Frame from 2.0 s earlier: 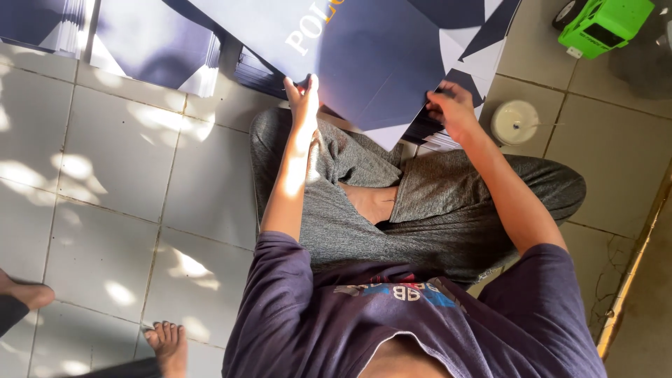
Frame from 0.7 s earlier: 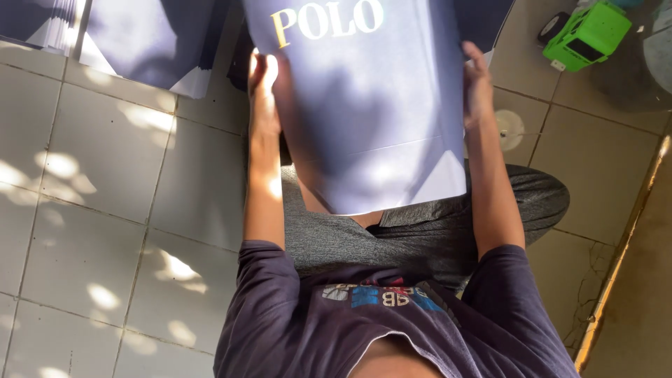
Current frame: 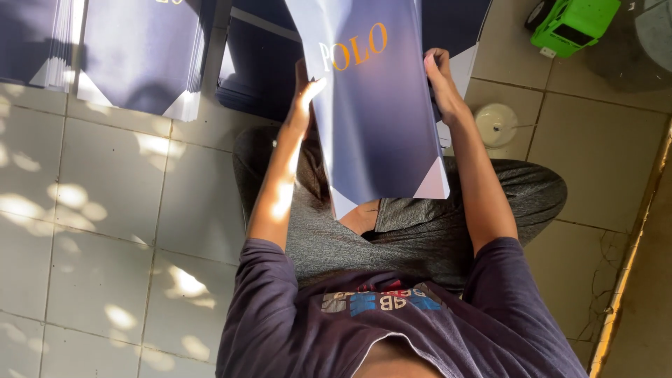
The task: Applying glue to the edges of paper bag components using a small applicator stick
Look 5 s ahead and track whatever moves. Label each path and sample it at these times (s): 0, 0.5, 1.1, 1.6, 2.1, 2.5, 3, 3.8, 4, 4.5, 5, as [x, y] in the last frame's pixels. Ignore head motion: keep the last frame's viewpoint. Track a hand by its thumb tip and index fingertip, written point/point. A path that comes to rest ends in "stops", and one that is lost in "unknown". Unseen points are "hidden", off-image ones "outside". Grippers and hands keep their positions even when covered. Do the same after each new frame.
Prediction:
folded navy POLO paper bag: [373, 79] [388, 80] [393, 70] [397, 51] [401, 48] [401, 41] [386, 113] [395, 106] stops
left hand: [316, 80]/[301, 59] [313, 73]/[324, 59] [301, 71]/[309, 60] [323, 28]/[312, 15] [353, 61]/[345, 65] [355, 48]/[343, 39] [337, 141]/[326, 123] [387, 97]/[383, 69] [384, 95]/[381, 64] [383, 86]/[371, 53] [373, 42]/[356, 10]
right hand: [430, 54]/[426, 59] [435, 67]/[425, 60] [474, 58]/[472, 62] [469, 43]/[484, 26] [435, 64]/[455, 51] [446, 54]/[461, 41] [426, 152]/[445, 136] [400, 103]/[409, 73] [399, 101]/[409, 72] [405, 47]/[418, 18] [402, 48]/[423, 14]

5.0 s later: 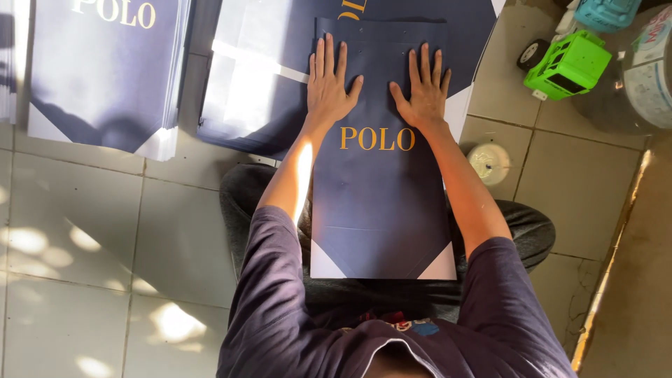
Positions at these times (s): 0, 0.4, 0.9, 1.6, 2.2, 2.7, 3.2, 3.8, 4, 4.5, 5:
folded navy POLO paper bag: [381, 145] [381, 146] [385, 144] [391, 142] [387, 141] [389, 143] [387, 142] [389, 116] [388, 100] [388, 92] [386, 81]
left hand: [361, 76]/[343, 42] [350, 69]/[344, 41] [324, 74]/[332, 44] [337, 66]/[339, 49] [367, 72]/[351, 41] [377, 109]/[386, 76] [375, 114]/[387, 92] [400, 109]/[397, 79] [394, 89]/[393, 58] [394, 85]/[393, 56] [405, 122]/[405, 98]
right hand: [391, 83]/[412, 49] [396, 54]/[420, 27] [348, 93]/[346, 63] [350, 60]/[351, 35] [365, 177]/[349, 155] [389, 120]/[404, 95] [408, 49]/[413, 20] [415, 53]/[404, 36] [417, 68]/[404, 50] [425, 161]/[411, 142] [426, 138]/[418, 109]

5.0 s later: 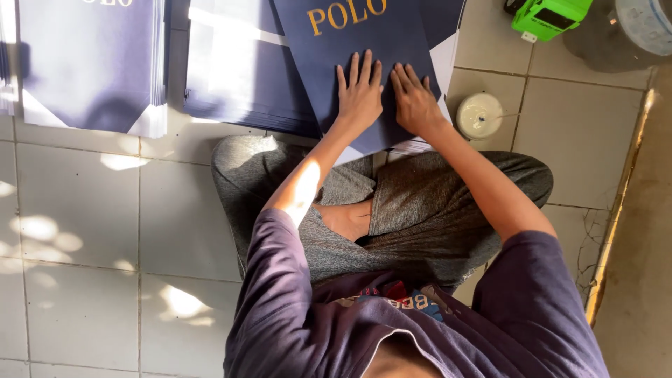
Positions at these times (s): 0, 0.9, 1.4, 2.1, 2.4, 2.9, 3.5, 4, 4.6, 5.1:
folded navy POLO paper bag: [357, 44] [364, 49] [361, 27] [344, 40] [354, 48] [339, 55] [315, 54] [184, 80] [14, 87] [16, 92]
left hand: [381, 87]/[379, 62] [358, 45]/[364, 37] [310, 33]/[308, 11] [306, 36]/[301, 30] [314, 47]/[296, 23] [312, 120]/[297, 114] [297, 151]/[291, 142] [148, 145]/[141, 129] [11, 111]/outside [123, 127]/[100, 115]
right hand: [403, 100]/[392, 71] [405, 129]/[410, 111] [352, 45]/[327, 24] [342, 87]/[327, 70] [355, 136]/[339, 115] [350, 147]/[333, 129] [407, 116]/[413, 102] [293, 125]/[298, 114] [109, 114]/[123, 108] [112, 129]/[118, 114]

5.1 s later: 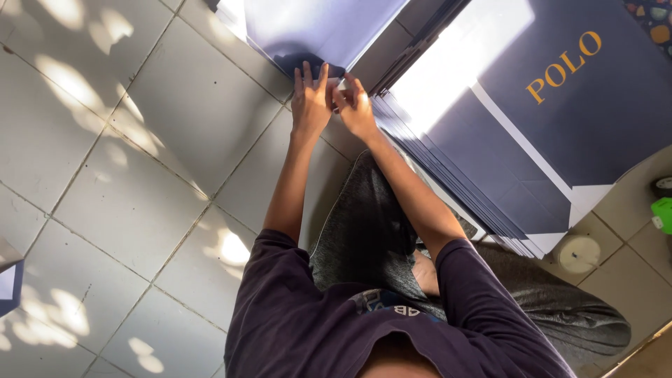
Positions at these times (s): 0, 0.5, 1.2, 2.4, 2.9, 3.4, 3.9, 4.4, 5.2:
folded navy POLO paper bag: [310, 21] [322, 20] [349, 26] stops
unfolded navy POLO bag sheet: [530, 94] [530, 94] [505, 100] [482, 100] [476, 100] [483, 104] [482, 106] [489, 115] [516, 137]
thin glue applicator stick: [595, 264] [595, 264] [595, 264] [600, 255] [611, 252] [614, 254] [626, 257] [614, 231] [461, 71]
left hand: [333, 87]/[324, 65] [338, 87]/[333, 70] [459, 140]/[463, 108] [542, 235]/[549, 214] [518, 239]/[535, 213] [516, 205]/[521, 194] [509, 203]/[515, 173] [497, 193]/[502, 163] [461, 171]/[473, 141]
right hand: [335, 89]/[341, 75] [355, 121]/[355, 107] [589, 223]/[606, 214] [632, 271]/[638, 270] [648, 267]/[657, 269] [651, 268]/[656, 274] [671, 276]/outside [665, 252]/[661, 256] [499, 83]/[500, 84]

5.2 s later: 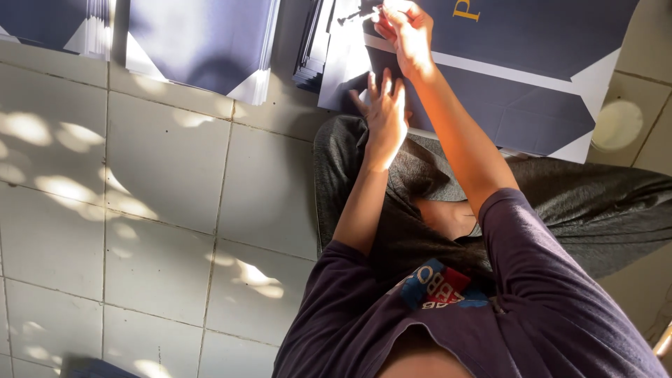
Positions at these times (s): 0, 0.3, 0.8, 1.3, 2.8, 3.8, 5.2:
thin glue applicator stick: [359, 16] [354, 16] [349, 19] [357, 23] [391, 39] [415, 51] outside
left hand: [406, 114]/[400, 79] [400, 117]/[402, 81] [397, 115]/[399, 81] [396, 114]/[398, 83] [391, 115]/[396, 84] [391, 114]/[397, 87] [447, 135]/[453, 102]
right hand: [385, 8]/[387, 8] [376, 9]/[377, 8] [372, 10]/[374, 9] [378, 15]/[380, 14] [404, 29]/[408, 30] [432, 41]/[434, 41] outside

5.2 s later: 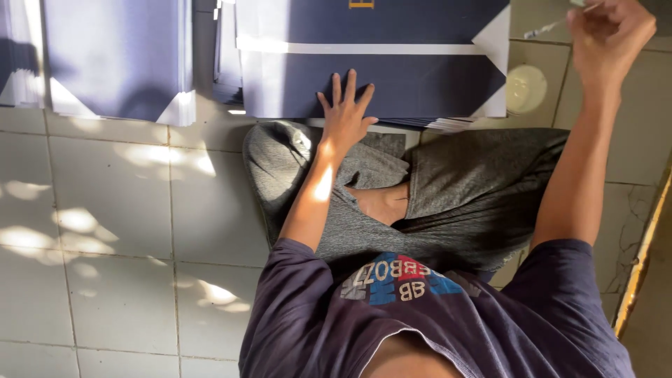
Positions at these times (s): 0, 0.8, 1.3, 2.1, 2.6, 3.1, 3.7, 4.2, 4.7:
thin glue applicator stick: [552, 25] [532, 77] [560, 74] [427, 21] [341, 32] [354, 34] [355, 36] [360, 36] [364, 36]
right hand: [572, 7]/[576, 7] [531, 69]/[539, 65] [578, 57]/[579, 65] [454, 4]/[459, 11] [354, 12]/[356, 19] [365, 16]/[366, 20] [364, 17]/[366, 22] [370, 20]/[372, 22] [375, 20]/[376, 23]

